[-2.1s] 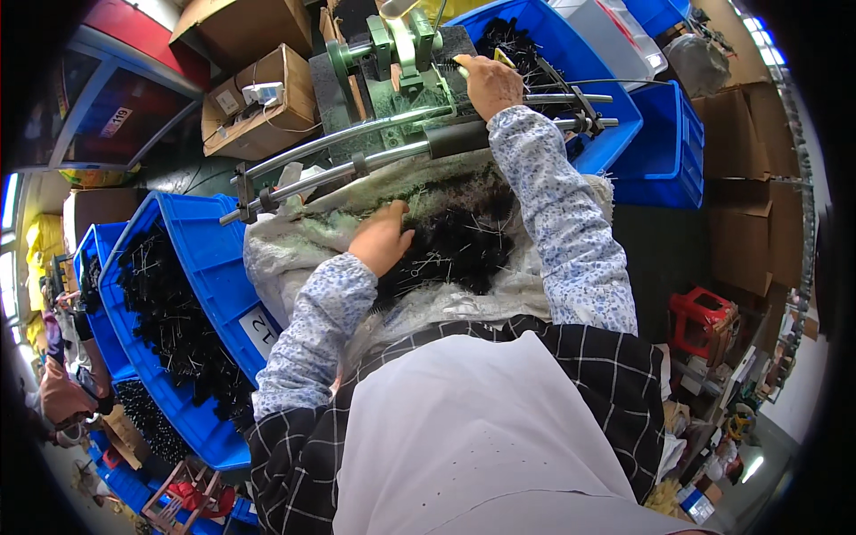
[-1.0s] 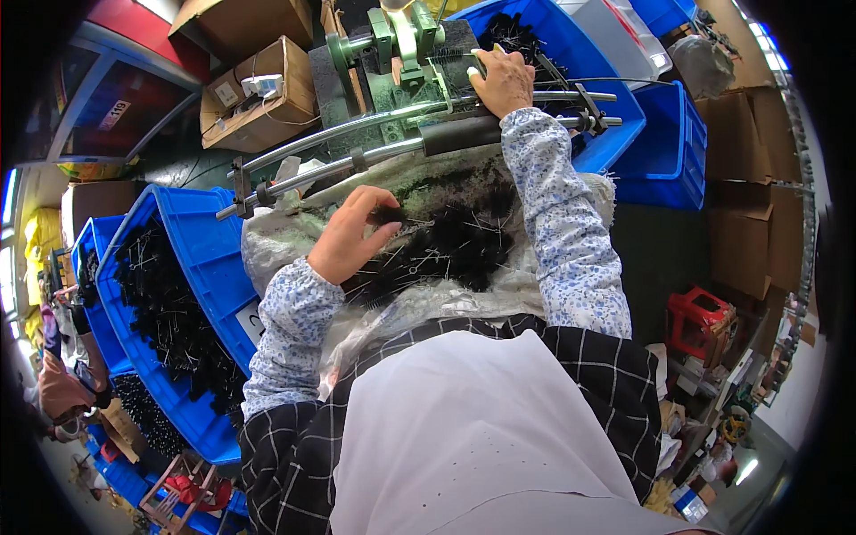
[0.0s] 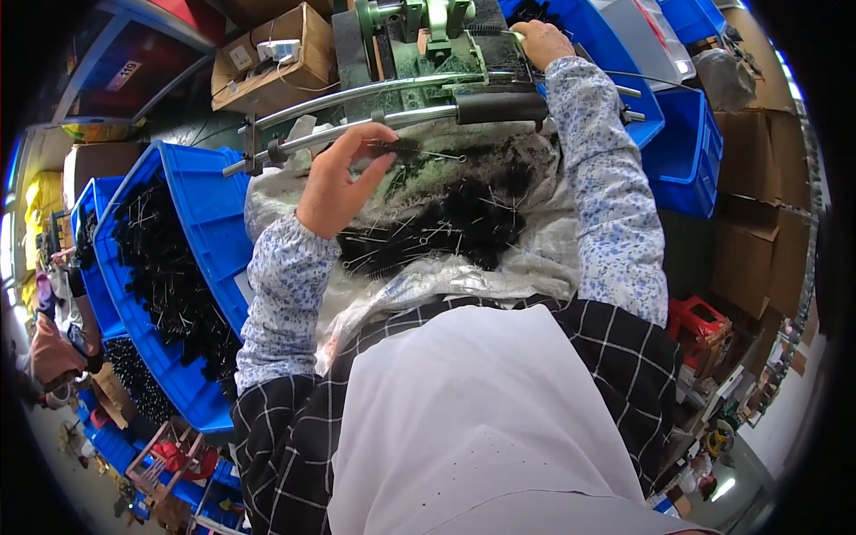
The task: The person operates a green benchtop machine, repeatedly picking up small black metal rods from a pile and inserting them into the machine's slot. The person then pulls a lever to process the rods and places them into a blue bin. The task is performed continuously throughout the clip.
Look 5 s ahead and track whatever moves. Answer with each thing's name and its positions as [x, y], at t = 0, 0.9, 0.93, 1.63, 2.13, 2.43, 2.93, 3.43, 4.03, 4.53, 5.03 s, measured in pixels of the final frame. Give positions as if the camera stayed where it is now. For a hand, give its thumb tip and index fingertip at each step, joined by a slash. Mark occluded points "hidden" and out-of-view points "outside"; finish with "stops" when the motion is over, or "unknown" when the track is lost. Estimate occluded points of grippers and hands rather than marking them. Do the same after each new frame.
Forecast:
black bristle brush with wire stem: [412, 151] [472, 45] [473, 46] [482, 34] [434, 45] [478, 32] hidden hidden hidden hidden hidden
black bristle brush with wire stem: hidden hidden hidden [377, 177] [398, 163] [394, 156] [447, 142] [478, 47] [469, 40] [468, 36] [452, 34]
black bristle brush with wire stem: hidden hidden hidden hidden hidden hidden hidden hidden [430, 211] [398, 183] [389, 170]
sliding machine lever with black grip: [502, 107] [502, 107] [502, 107] [491, 106] [429, 114] [490, 106] [487, 108] [487, 108] [487, 108] [473, 112] [455, 112]
left hand: [388, 164]/[387, 137] [406, 264]/[406, 242] [405, 264]/[405, 243] [385, 193]/[378, 167] [389, 174]/[379, 151] [378, 167]/[371, 149] [423, 155]/[418, 139] [434, 201]/[432, 173] [423, 220]/[428, 208] [403, 193]/[405, 175] [386, 180]/[387, 161]
right hand: [526, 31]/[516, 25] [493, 45]/[484, 33] [493, 45]/[484, 32] [499, 50]/[508, 31] [452, 51]/[459, 33] [506, 39]/[507, 27] [523, 60]/[536, 38] [495, 49]/[491, 36] [487, 38]/[476, 28] [489, 50]/[493, 33] [476, 50]/[480, 34]

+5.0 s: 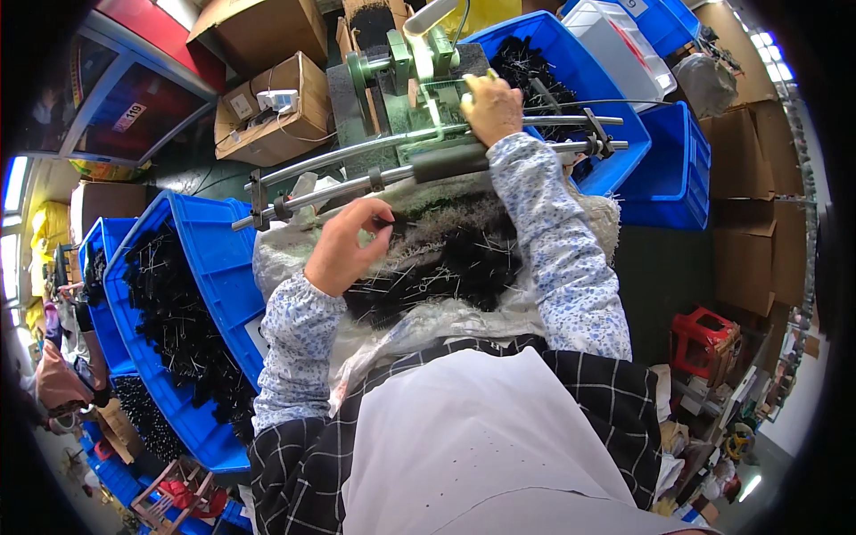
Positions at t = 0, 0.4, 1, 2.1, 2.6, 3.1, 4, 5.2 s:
black bristle brush with wire stem: [443, 83] [472, 82] hidden hidden hidden hidden hidden hidden
black bristle brush with wire stem: [389, 223] [426, 212] [455, 104] [453, 83] [449, 82] hidden hidden hidden
black bristle brush with wire stem: hidden hidden hidden [408, 231] [407, 249] [410, 249] [464, 92] [461, 82]
black bristle brush with wire stem: hidden hidden hidden hidden hidden hidden [427, 255] [416, 240]
sliding machine lever with black grip: [449, 162] [482, 157] [464, 160] [460, 160] [458, 162] [488, 160] [488, 160] [471, 161]
left hand: [386, 233]/[386, 215] [414, 224]/[413, 202] [439, 219]/[428, 183] [408, 242]/[397, 221] [417, 259]/[411, 242] [412, 239]/[404, 233] [434, 267]/[425, 246] [419, 253]/[411, 230]
right hand: [466, 98]/[469, 81] [509, 72]/[500, 71] [475, 121]/[465, 109] [472, 97]/[475, 77] [471, 94]/[474, 78] [552, 60]/[550, 60] [483, 87]/[475, 80] [478, 96]/[483, 75]

